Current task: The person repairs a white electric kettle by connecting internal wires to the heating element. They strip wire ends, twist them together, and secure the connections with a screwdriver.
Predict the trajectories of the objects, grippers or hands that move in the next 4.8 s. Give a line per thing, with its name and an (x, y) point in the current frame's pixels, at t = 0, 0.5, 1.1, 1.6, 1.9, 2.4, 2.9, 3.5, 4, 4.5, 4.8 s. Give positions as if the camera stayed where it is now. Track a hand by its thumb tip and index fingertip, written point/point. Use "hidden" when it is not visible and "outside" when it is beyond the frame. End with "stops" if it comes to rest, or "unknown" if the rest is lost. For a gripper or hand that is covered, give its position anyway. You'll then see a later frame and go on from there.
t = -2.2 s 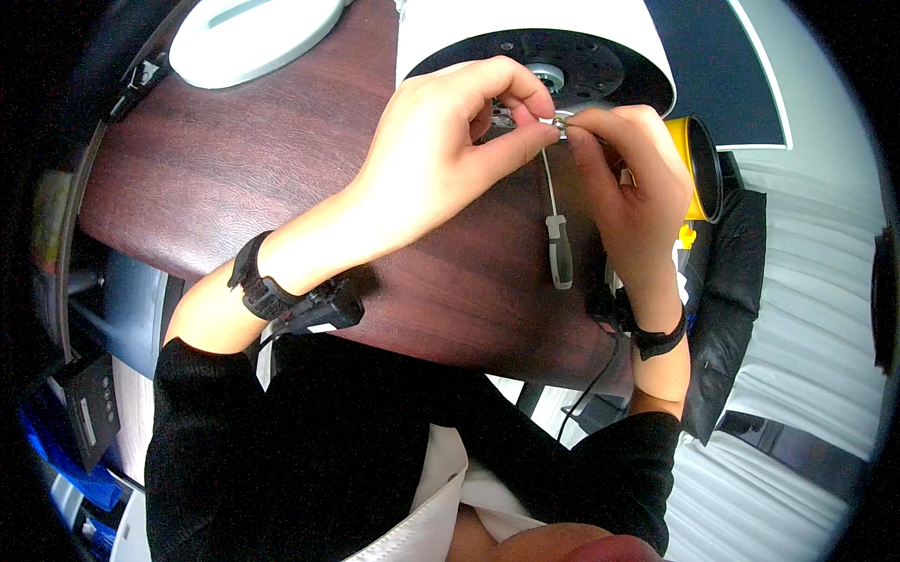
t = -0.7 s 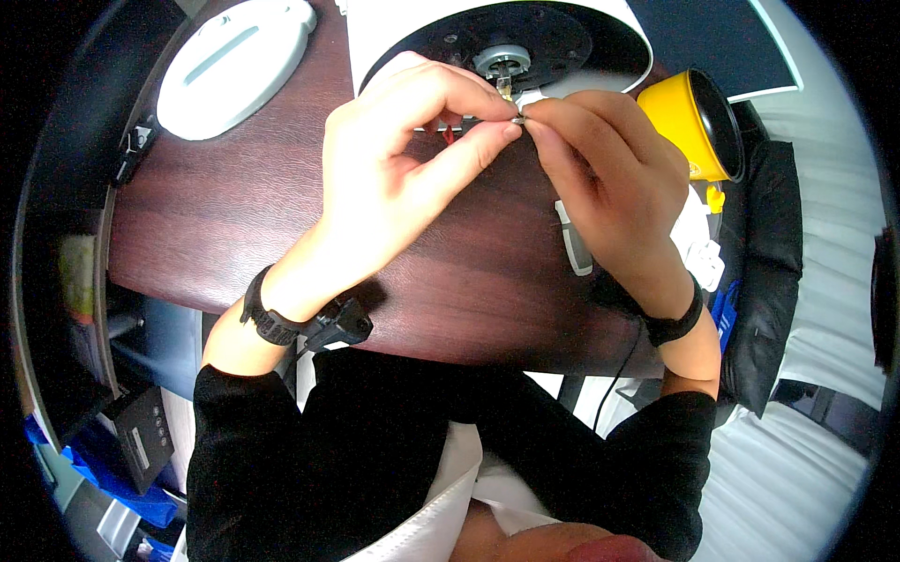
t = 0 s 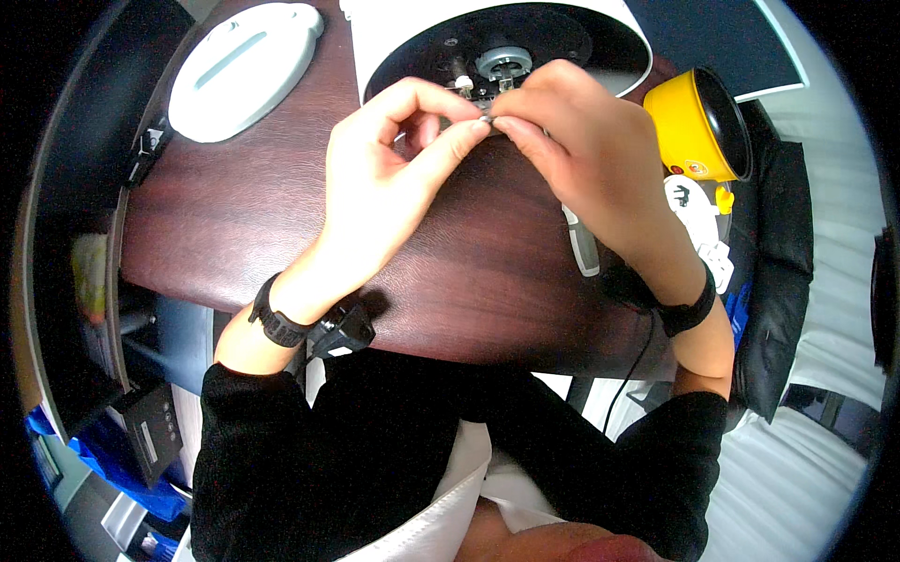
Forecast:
white electric kettle body: (501, 28) (501, 28) (501, 28) (501, 28) (501, 28) (512, 4) (556, 15) (571, 42) (567, 40) (564, 36) (582, 43)
red wire with metal terminal: hidden hidden hidden hidden (441, 153) (461, 80) hidden hidden hidden (522, 82) (545, 94)
left hand: (476, 132)/(469, 121) (441, 123)/(435, 110) (450, 105)/(434, 107) (430, 107)/(413, 109) (429, 115)/(422, 109) (487, 74)/(470, 65) (529, 75)/(521, 60) (548, 97)/(541, 82) (547, 92)/(545, 73) (541, 86)/(535, 73) (569, 98)/(560, 84)
right hand: (505, 124)/(504, 113) (464, 105)/(464, 88) (473, 98)/(485, 90) (447, 95)/(461, 88) (442, 96)/(456, 89) (515, 61)/(522, 55) (562, 75)/(569, 68) (574, 99)/(577, 89) (579, 96)/(580, 83) (573, 92)/(579, 83) (594, 103)/(599, 95)

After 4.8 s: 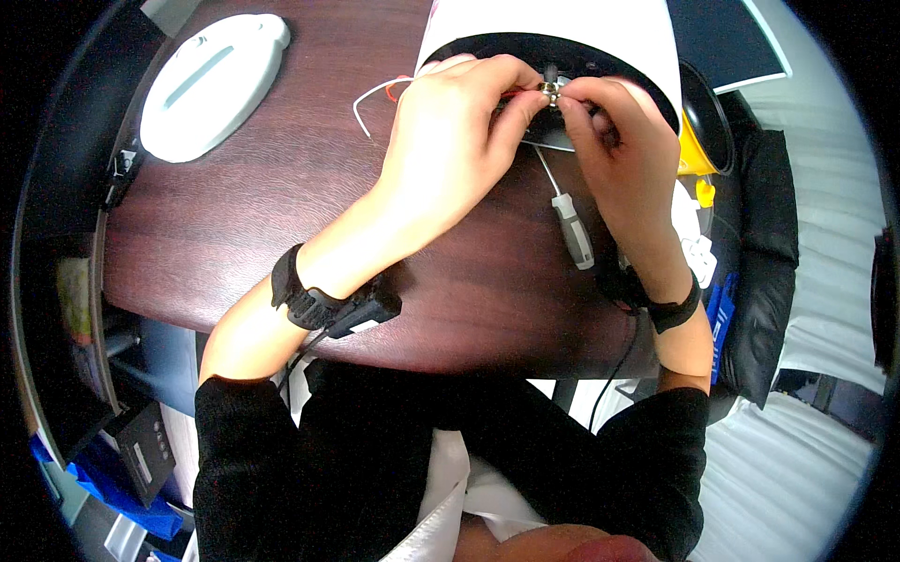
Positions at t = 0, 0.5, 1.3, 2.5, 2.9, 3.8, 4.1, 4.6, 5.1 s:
red wire with metal terminal: (512, 96) (514, 99) (501, 98) (504, 99) (502, 99) (518, 95) (528, 96) (549, 100) hidden
left hand: (537, 98)/(527, 84) (537, 104)/(531, 84) (523, 105)/(513, 90) (532, 103)/(523, 86) (530, 103)/(523, 85) (537, 103)/(531, 90) (560, 104)/(549, 95) (574, 109)/(561, 94) (597, 112)/(584, 103)
right hand: (564, 103)/(569, 93) (574, 108)/(573, 95) (559, 104)/(561, 89) (567, 102)/(568, 88) (564, 99)/(563, 86) (554, 123)/(576, 115) (565, 119)/(573, 102) (588, 116)/(594, 115) (597, 132)/(610, 120)

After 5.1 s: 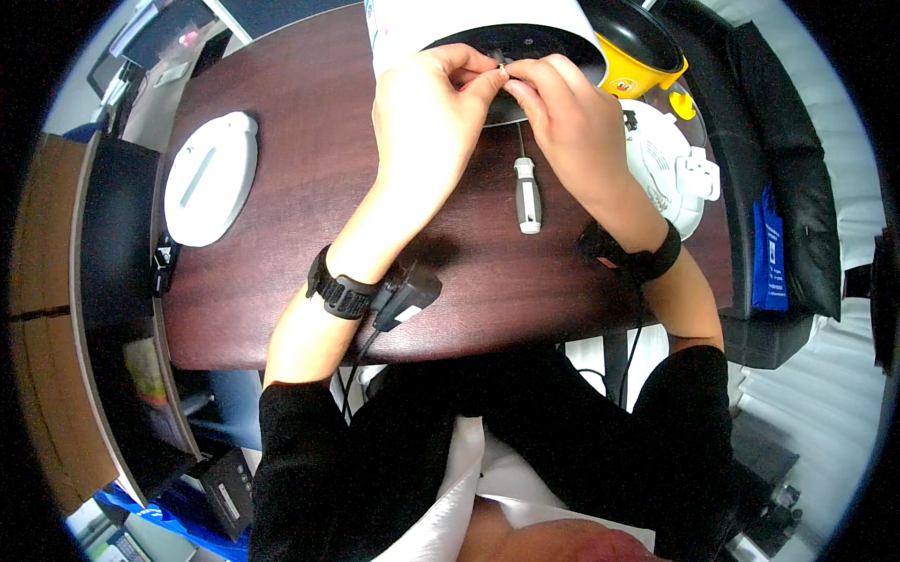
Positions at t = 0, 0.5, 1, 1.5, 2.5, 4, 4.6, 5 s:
left hand: (497, 72)/(488, 71) (498, 69)/(489, 66) (498, 68)/(489, 63) (501, 68)/(501, 68) (499, 74)/(511, 64) (491, 83)/(508, 68) (489, 89)/(521, 63) (499, 89)/(524, 67)
right hand: (509, 88)/(513, 73) (512, 79)/(515, 66) (511, 83)/(518, 70) (513, 80)/(527, 77) (522, 74)/(537, 77) (521, 76)/(536, 69) (531, 69)/(541, 68) (532, 72)/(545, 71)

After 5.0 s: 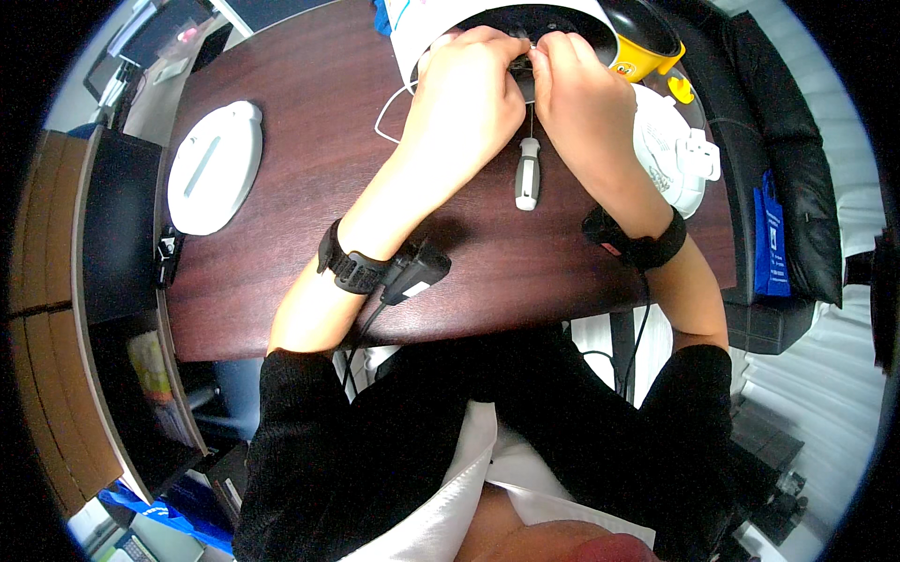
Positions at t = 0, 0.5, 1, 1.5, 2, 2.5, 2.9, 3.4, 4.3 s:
gray and white screwdriver: (530, 150) (530, 150) (530, 150) (542, 165) (628, 145) (626, 129) (626, 130) (625, 134) (599, 143)
left hand: (499, 69)/(523, 48) (501, 66)/(519, 43) (514, 51)/(502, 39) (490, 59)/(479, 47) (500, 74)/(513, 54) (507, 78)/(523, 56) (505, 72)/(515, 52) (513, 71)/(513, 55) (529, 62)/(521, 46)
right hand: (531, 53)/(543, 52) (541, 50)/(553, 59) (542, 140)/(558, 155) (533, 182)/(558, 186) (637, 184)/(650, 167) (638, 165)/(654, 144) (640, 166)/(656, 146) (635, 166)/(649, 155) (599, 172)/(610, 188)

